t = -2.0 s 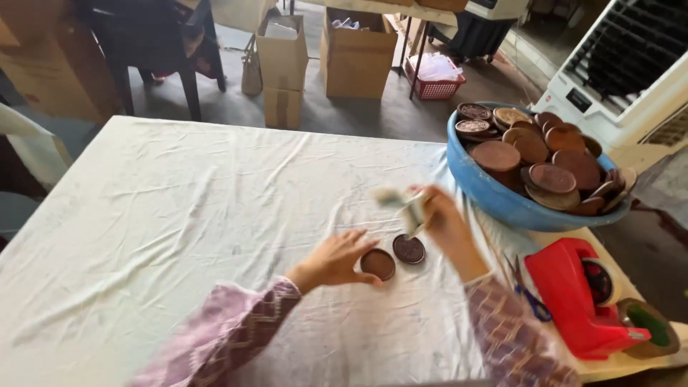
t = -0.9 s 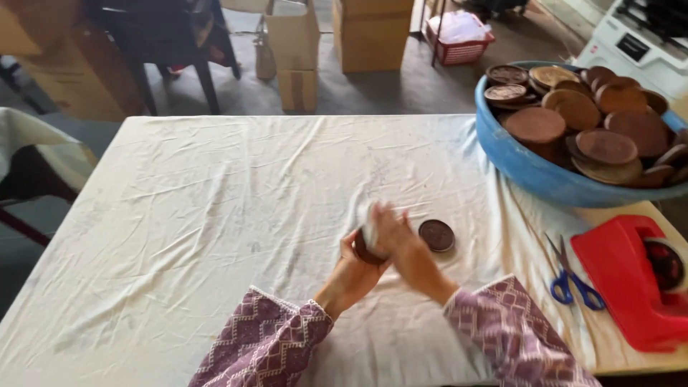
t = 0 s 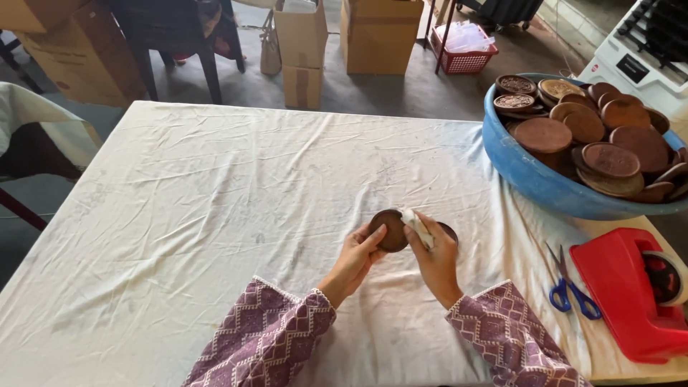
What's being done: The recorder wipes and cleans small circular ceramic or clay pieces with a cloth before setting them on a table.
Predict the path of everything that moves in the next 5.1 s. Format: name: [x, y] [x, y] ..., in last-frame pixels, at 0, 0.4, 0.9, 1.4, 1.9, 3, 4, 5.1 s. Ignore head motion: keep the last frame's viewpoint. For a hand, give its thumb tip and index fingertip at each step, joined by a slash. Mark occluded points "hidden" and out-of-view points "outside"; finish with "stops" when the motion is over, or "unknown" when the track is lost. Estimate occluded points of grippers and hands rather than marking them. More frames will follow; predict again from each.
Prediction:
small white wiping cloth: [417, 227] [372, 236] [358, 240] [371, 249] [378, 238] [379, 229] [367, 268] [385, 240]
brown rimmed disc: [388, 230] [395, 229] [371, 232] [370, 239] [370, 247] hidden hidden [374, 245]
left hand: [380, 228]/[389, 223] [364, 223]/[389, 222] [351, 218]/[387, 218] [358, 221]/[390, 219] [357, 225]/[386, 213] [362, 224]/[390, 223] [363, 233]/[399, 227] [366, 233]/[384, 228]
right hand: [403, 238]/[404, 218] [380, 260]/[369, 233] [379, 255]/[368, 241] [381, 258]/[367, 242] [377, 261]/[363, 242] [385, 247]/[372, 226] [381, 268]/[366, 247] [386, 253]/[378, 221]

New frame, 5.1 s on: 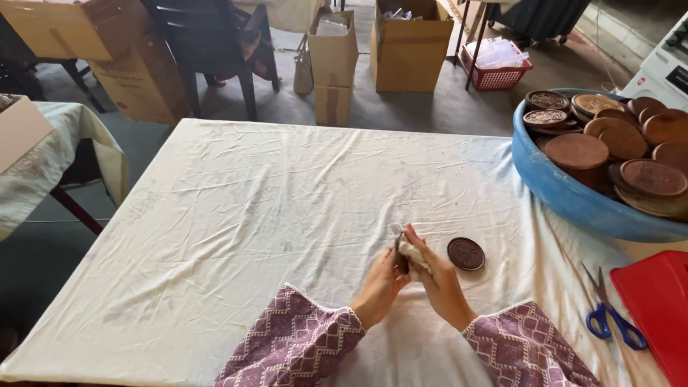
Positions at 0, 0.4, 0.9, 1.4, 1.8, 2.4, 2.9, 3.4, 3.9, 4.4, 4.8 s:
small white wiping cloth: [412, 250] [398, 252] [425, 245] [440, 247] [415, 244] [459, 230] [458, 235] [421, 250] [451, 237] [395, 259] [398, 243]
brown rimmed disc: [401, 256] [386, 245] [416, 260] [403, 245] [409, 264] [424, 247] [355, 226] [350, 234] stops
dark brown engraved disc: [466, 254] [466, 254] [466, 254] [466, 254] [466, 254] [466, 254] [457, 251] [410, 302] [421, 319] [418, 240] [404, 263]
left hand: [393, 244]/[411, 239] [390, 238]/[403, 241] [401, 249]/[423, 252] [382, 239]/[401, 247] [395, 246]/[419, 245] [404, 239]/[427, 233] [386, 247]/[368, 212] [407, 254]/[420, 259] [412, 350]/[441, 302] [397, 252]/[410, 254] [379, 234]/[412, 240]
right hand: [412, 264]/[406, 231] [425, 255]/[423, 230] [424, 253]/[421, 226] [435, 240]/[431, 229] [413, 260]/[411, 230] [456, 234]/[451, 210] [447, 256]/[454, 226] [420, 257]/[414, 243] [446, 235]/[447, 225] [412, 264]/[405, 240] [407, 263]/[396, 237]

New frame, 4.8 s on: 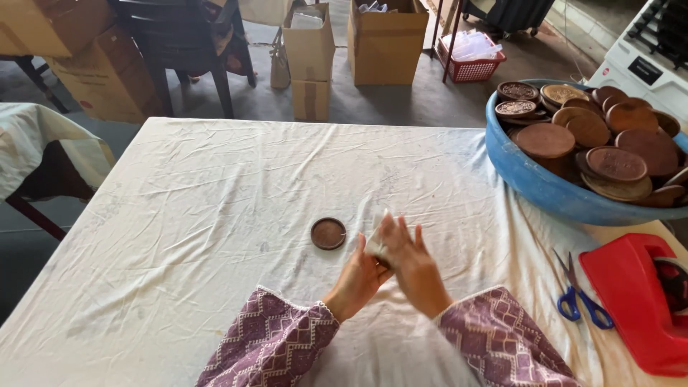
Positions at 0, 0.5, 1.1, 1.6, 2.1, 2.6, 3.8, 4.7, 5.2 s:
small white wiping cloth: [377, 241] [406, 236] [417, 238] [375, 250] [370, 258] [372, 261] [392, 241] [362, 264] [412, 229]
dark brown engraved disc: [383, 261] [392, 234] [397, 262] [381, 266] [388, 241] [387, 244] [383, 258] [388, 249] [398, 256]
left hand: [358, 232]/[392, 238] [390, 250]/[395, 234] [397, 259]/[387, 229] [359, 240]/[391, 243] [347, 231]/[388, 230] [348, 227]/[388, 225] [404, 268]/[374, 224] [342, 231]/[389, 236] [374, 236]/[400, 238]
right hand: [387, 261]/[375, 236] [402, 249]/[399, 223] [407, 249]/[407, 235] [381, 273]/[368, 250] [377, 274]/[366, 245] [385, 264]/[373, 239] [408, 240]/[385, 239] [373, 273]/[365, 245] [405, 245]/[401, 220]

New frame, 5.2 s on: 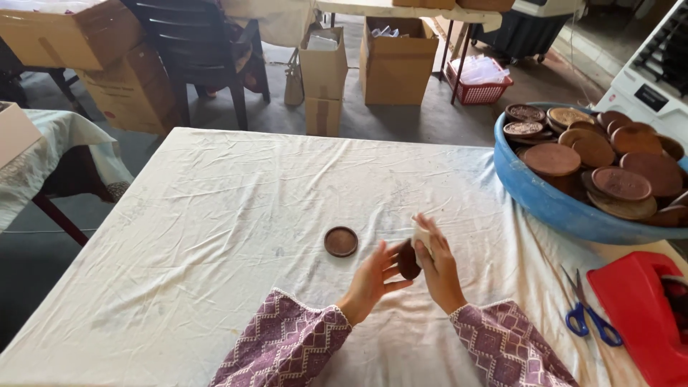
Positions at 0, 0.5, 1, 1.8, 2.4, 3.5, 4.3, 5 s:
small white wiping cloth: [420, 235] [393, 271] [392, 261] [376, 276] [418, 268] [394, 256] [383, 274] [449, 231]
dark brown engraved disc: [407, 260] [382, 256] [388, 273] [386, 255] [391, 258] hidden [373, 257] [392, 238]
left hand: [384, 241]/[409, 245] [370, 237]/[390, 238] [372, 238]/[403, 238] [366, 240]/[402, 237] [368, 239]/[399, 240] [366, 240]/[409, 243] [374, 243]/[398, 246] [393, 254]/[391, 233]
right hand: [413, 250]/[410, 226] [397, 270]/[394, 252] [394, 270]/[386, 247] [385, 288]/[375, 263] [401, 275]/[403, 254] [399, 264]/[398, 233] [401, 275]/[393, 248] [451, 226]/[445, 211]

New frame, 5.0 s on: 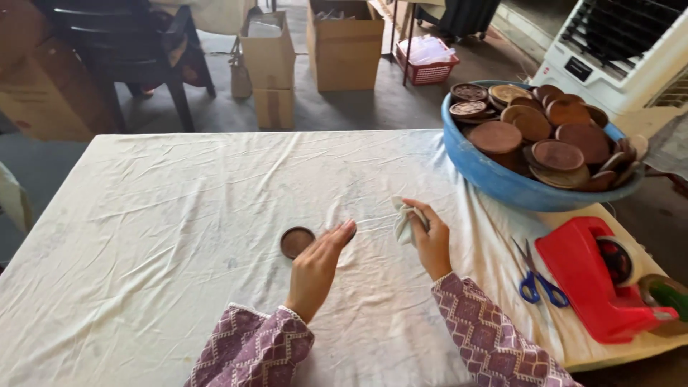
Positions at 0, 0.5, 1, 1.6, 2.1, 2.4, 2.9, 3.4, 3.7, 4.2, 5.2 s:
small white wiping cloth: [405, 221] [600, 146] [594, 175] [503, 194] [392, 258] [379, 249] [431, 214] [335, 257] [329, 251] [312, 262] [325, 244]
smooth brown disc: hidden hidden hidden [460, 203] [349, 260] [345, 246] [359, 267] [338, 270] [338, 270] [336, 255] [346, 251]
reddish brown ringed disc: hidden hidden hidden hidden hidden [357, 275] [417, 204] [425, 227] stops
left hand: [350, 252]/[347, 231] [376, 276]/[371, 235] [368, 262]/[372, 247] [360, 254]/[369, 245] [342, 247]/[344, 231] [351, 250]/[363, 246] [364, 268]/[366, 251] [329, 238]/[354, 235] [327, 237]/[355, 237] [297, 227]/[349, 219] [320, 233]/[356, 226]
right hand: [406, 216]/[400, 201] [628, 127]/[612, 132] [591, 195]/[584, 167] [485, 206]/[485, 191] [367, 262]/[365, 243] [368, 258]/[364, 234] [413, 216]/[424, 210] [345, 254]/[346, 242] [347, 256]/[333, 236] [336, 276]/[323, 264] [346, 261]/[332, 242]

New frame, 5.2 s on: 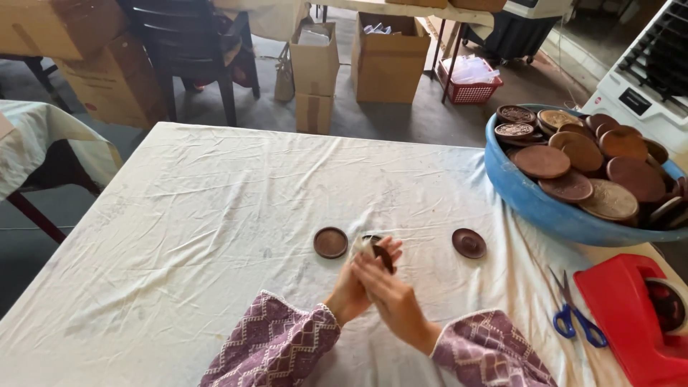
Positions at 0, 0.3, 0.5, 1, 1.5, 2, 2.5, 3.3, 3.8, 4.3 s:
small white wiping cloth: [363, 250] [365, 249] [380, 241] [375, 233] [370, 249] [382, 263] [386, 245] [394, 230] [389, 229] [394, 232]
smooth brown disc: [382, 259] [394, 266] [383, 270] [370, 258] [369, 270] [366, 261] [369, 267] [380, 248] [375, 253] [380, 256]
left hand: [358, 239]/[393, 235] [369, 244]/[401, 243] [363, 239]/[398, 240] [356, 239]/[386, 234] [362, 240]/[393, 236] [340, 237]/[373, 232] [373, 249]/[391, 245] [360, 240]/[391, 236] [361, 242]/[393, 241] [366, 245]/[396, 245]
right hand: [381, 270]/[370, 249] [377, 266]/[366, 245] [383, 251]/[376, 229] [380, 264]/[370, 242] [380, 267]/[370, 249] [370, 280]/[369, 255] [377, 269]/[375, 243] [389, 254]/[390, 221] [384, 264]/[374, 237] [389, 258]/[379, 229]

